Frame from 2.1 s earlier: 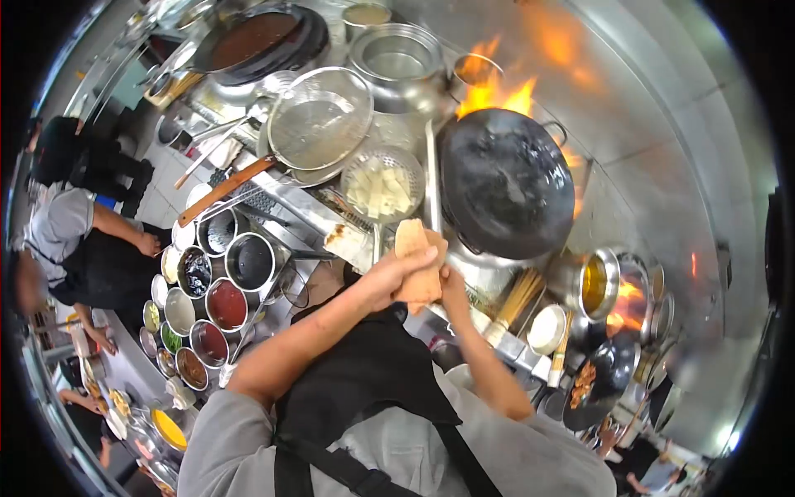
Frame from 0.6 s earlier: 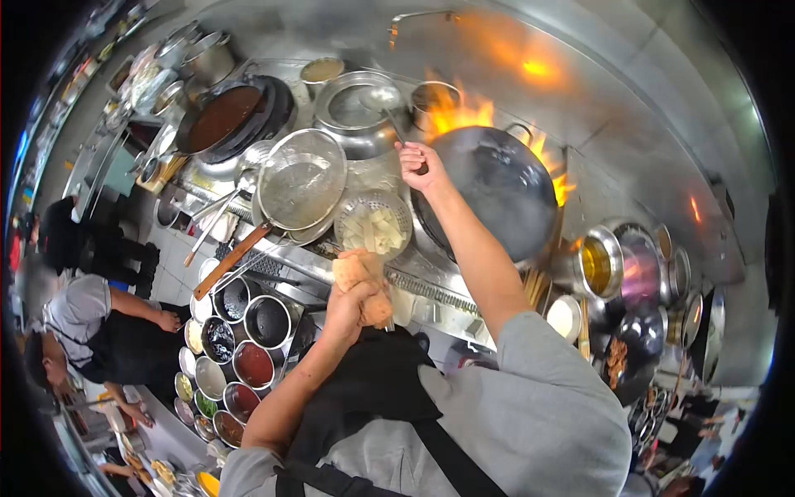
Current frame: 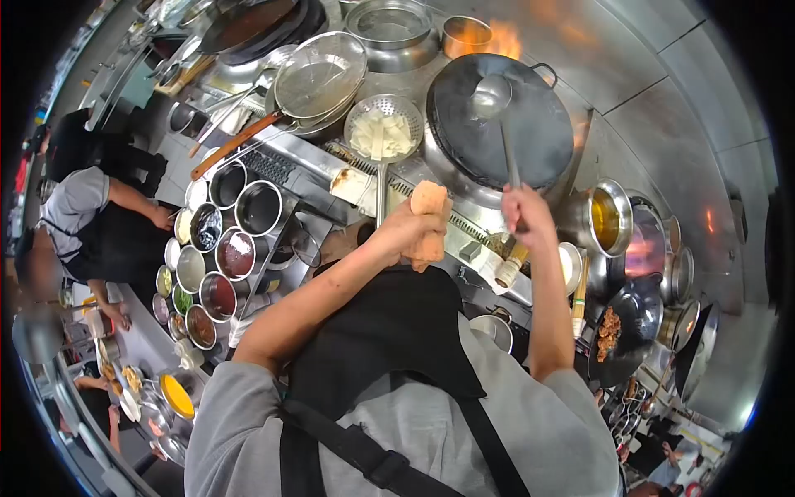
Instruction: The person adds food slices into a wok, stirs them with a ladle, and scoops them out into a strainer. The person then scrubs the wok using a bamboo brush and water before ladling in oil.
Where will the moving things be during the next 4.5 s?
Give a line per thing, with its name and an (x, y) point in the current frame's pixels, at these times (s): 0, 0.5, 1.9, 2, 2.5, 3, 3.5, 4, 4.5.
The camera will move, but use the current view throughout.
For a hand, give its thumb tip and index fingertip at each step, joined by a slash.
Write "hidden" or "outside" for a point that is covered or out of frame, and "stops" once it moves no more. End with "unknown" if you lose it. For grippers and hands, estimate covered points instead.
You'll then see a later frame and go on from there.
orange cloth: (427, 221) (417, 217) (453, 162) stops
long steel ladle: (508, 147) (393, 166) (393, 191) stops
bamboo wok brush: (512, 265) (512, 265) (480, 83) (492, 82) (475, 108) (503, 137) (500, 139) (494, 129) (512, 110)
left hand: (441, 221)/(444, 209) (433, 209)/(432, 201) (464, 157)/(464, 161) (462, 153)/(462, 157) (463, 155)/(464, 163) (466, 154)/(466, 163) (463, 156)/(462, 162) (469, 155)/(466, 160) (470, 158)/(467, 163)
right hand: (505, 192)/(503, 190) (417, 249)/(422, 248) (482, 111)/(490, 114) (493, 110)/(501, 111) (478, 151)/(485, 135) (508, 162)/(509, 151) (505, 174)/(506, 159) (504, 162)/(504, 143) (510, 133)/(519, 121)

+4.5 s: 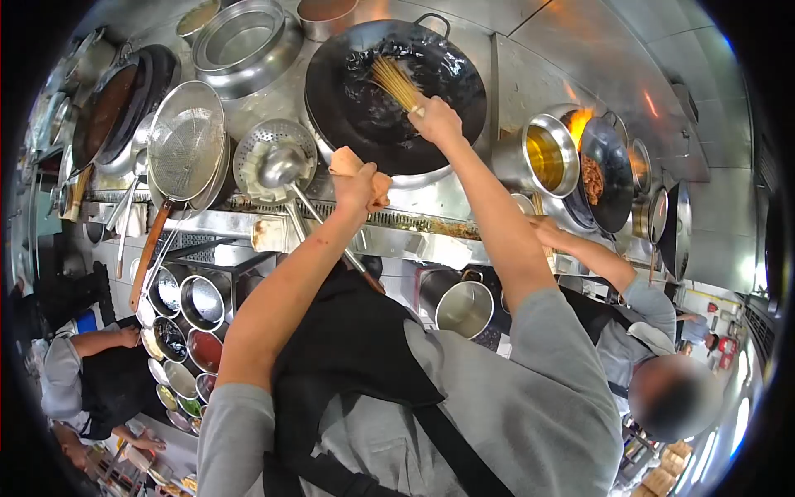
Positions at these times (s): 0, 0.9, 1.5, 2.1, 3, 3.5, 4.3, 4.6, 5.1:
orange cloth: (359, 176) (362, 178) (362, 179) (345, 183) (421, 161) (336, 174) (334, 263) (327, 294) (310, 331)
bamboo wok brush: (402, 91) (475, 147) (498, 93) (479, 124) (463, 179) (474, 276) stops
large black wok: (395, 97) (399, 100) (399, 98) (392, 108) (489, 111) (399, 103) stops
left hand: (375, 166)/(374, 171) (372, 168)/(366, 166) (373, 169)/(368, 167) (355, 177)/(349, 172) (434, 183)/(404, 157) (348, 170)/(330, 162) (351, 257)/(337, 231) (338, 295)/(328, 265) (320, 335)/(327, 323)
right hand: (410, 114)/(416, 93) (489, 168)/(486, 148) (500, 118)/(502, 99) (489, 147)/(498, 123) (452, 210)/(461, 181) (472, 265)/(476, 248) (514, 494)/(511, 496) outside (354, 288)/(366, 269)

